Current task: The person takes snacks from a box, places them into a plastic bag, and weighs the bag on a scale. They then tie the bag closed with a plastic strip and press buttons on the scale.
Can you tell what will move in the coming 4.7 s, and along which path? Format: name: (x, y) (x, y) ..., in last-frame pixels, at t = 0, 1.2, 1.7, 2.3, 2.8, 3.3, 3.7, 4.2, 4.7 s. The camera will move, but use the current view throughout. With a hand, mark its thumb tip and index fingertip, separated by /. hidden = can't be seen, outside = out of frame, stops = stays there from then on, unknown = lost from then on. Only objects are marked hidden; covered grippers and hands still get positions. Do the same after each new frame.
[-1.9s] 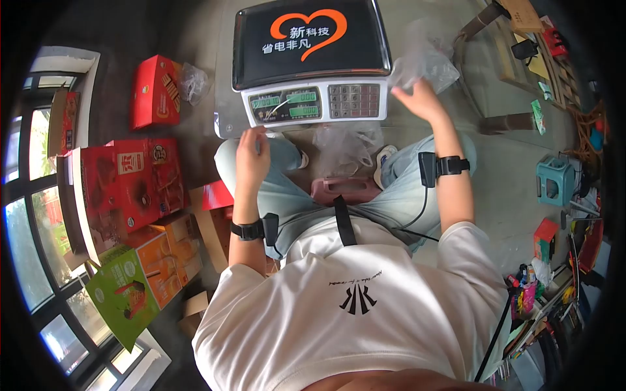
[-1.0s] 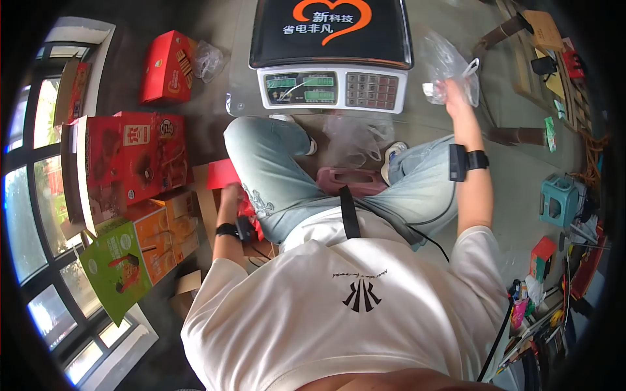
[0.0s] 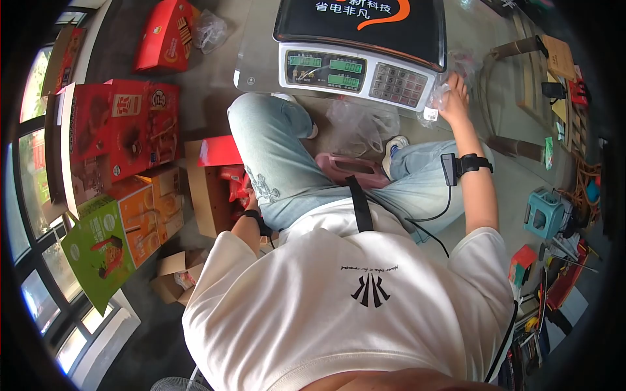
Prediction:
clear plastic bag: (440, 96) (432, 109) (429, 103) (431, 105) (431, 108) (430, 110) stops
red cardboard cake box with yellow handle: (215, 186) (219, 185) (217, 185) (216, 187) (220, 183) (218, 187) (217, 194) (193, 212) (195, 205)
pile of red snack packets: (236, 184) (236, 184) (236, 184) (236, 184) (234, 182) (223, 181) (202, 192) (181, 215) (191, 209)
left hand: (257, 183)/(265, 179) (251, 189)/(259, 182) (244, 183)/(252, 174) (244, 199)/(238, 202) (247, 204)/(243, 205) (241, 201)/(239, 201) (230, 201)/(225, 198) (227, 212)/(222, 218) (242, 237)/(237, 238)
right hand: (440, 93)/(445, 75) (434, 103)/(431, 92) (428, 92)/(430, 80) (433, 98)/(434, 80) (431, 93)/(435, 80) (433, 88)/(435, 78) (396, 64)/(405, 50) (227, 178)/(218, 173) (234, 161)/(236, 158)

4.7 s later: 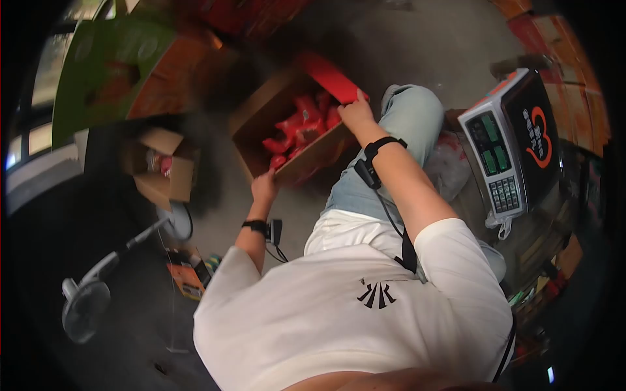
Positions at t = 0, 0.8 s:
red cardboard cake box with yellow handle: (295, 122) (350, 148)
pile of red snack packets: (300, 127) (513, 360)
left hand: (279, 180)/(272, 177) (207, 244)/(187, 249)
right hand: (344, 113)/(345, 112) (439, 157)/(436, 150)

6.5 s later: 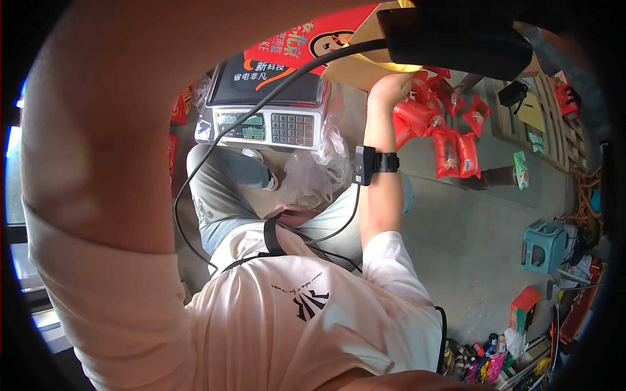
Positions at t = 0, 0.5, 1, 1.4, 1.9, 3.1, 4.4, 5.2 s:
red cardboard cake box with yellow handle: hidden hidden hidden hidden hidden (447, 43) (73, 154) (88, 199)

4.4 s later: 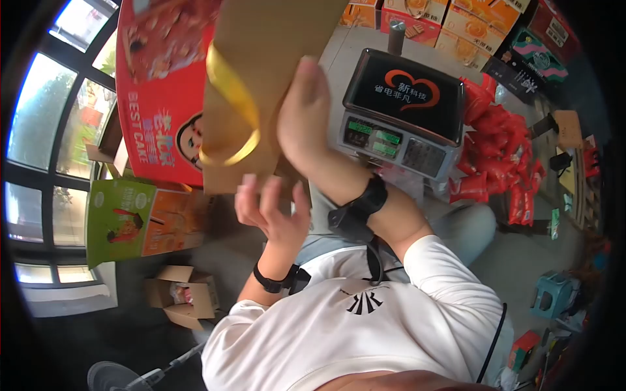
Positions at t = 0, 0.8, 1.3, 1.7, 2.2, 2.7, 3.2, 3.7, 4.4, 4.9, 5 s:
clear plastic bag: (445, 186) (445, 186) (445, 186) (445, 186) (445, 186) (445, 186) (446, 179) (487, 162) (397, 139) (408, 130) (409, 128)
red cardboard cake box with yellow handle: (220, 88) (215, 178) (237, 197) (248, 207) (262, 219) (272, 179) (266, 163) stops
left hand: (297, 188)/(275, 178) (190, 228)/(186, 220) (206, 229)/(206, 227) (212, 231)/(211, 227) (242, 247)/(241, 246) (253, 206)/(254, 208) (258, 135)/(261, 131) (360, 137)/(364, 139) (372, 181)/(375, 174) (342, 140)/(343, 135) (332, 126)/(335, 122)
right hand: (309, 62)/(292, 67) (259, 176)/(261, 163) (276, 187)/(277, 180) (398, 169)/(394, 169) (419, 188)/(418, 187) (468, 176)/(473, 174) (459, 179)/(466, 173) (526, 179)/(520, 170) (421, 152)/(426, 146) (456, 122)/(458, 122) (464, 122)/(469, 121)

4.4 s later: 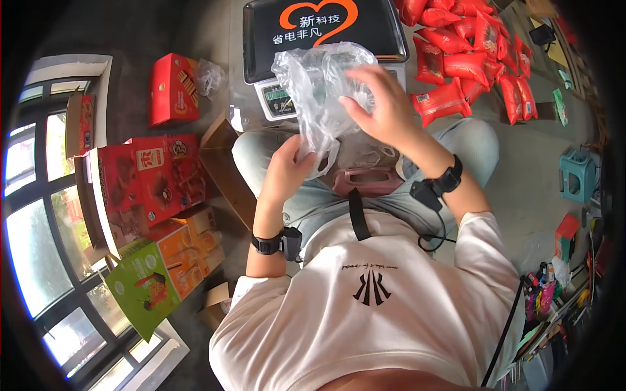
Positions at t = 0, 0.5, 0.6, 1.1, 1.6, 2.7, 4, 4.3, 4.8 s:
clear plastic bag: (321, 90) (326, 73) (326, 70) (378, 59) (381, 64) (301, 76) (259, 68) (296, 22) (266, 75)
left hand: (313, 155)/(312, 146) (245, 140)/(243, 134) (224, 134)/(224, 128) (290, 118)/(295, 112) (320, 115)/(316, 106) (255, 133)/(250, 138) (234, 131)/(238, 142) (236, 130)/(237, 122) (180, 131)/(187, 132)
right hand: (349, 99)/(351, 89) (385, 33)/(389, 31) (397, 28)/(403, 23) (345, 124)/(352, 111) (356, 118)/(357, 110) (403, 113)/(403, 117) (384, 76)/(379, 82) (395, 66)/(398, 64) (465, 64)/(458, 59)

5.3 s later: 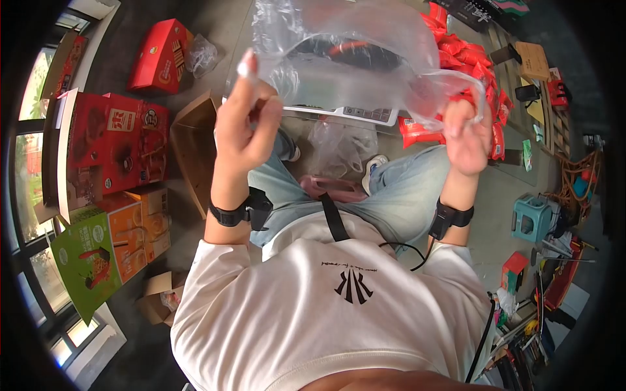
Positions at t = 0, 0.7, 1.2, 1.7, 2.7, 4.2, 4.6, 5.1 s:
clear plastic bag: (347, 54) (320, 38) (358, 42) (331, 36) (346, 45) (338, 49) stops
red snack packet: (419, 131) (415, 128) (367, 100) (383, 109) (301, 39) stops
left hand: (271, 100)/(242, 50) (293, 93)/(280, 59) (319, 127)/(316, 87) (323, 135)/(321, 91) (292, 89)/(288, 88) (269, 83)/(272, 81) (273, 85)/(275, 83) (278, 87)/(281, 87)
right hand: (471, 127)/(465, 82) (417, 141)/(415, 117) (364, 71)/(345, 78) (400, 77)/(353, 73) (366, 148)/(362, 134) (354, 122)/(355, 90) (354, 119)/(355, 89) (413, 96)/(424, 80)

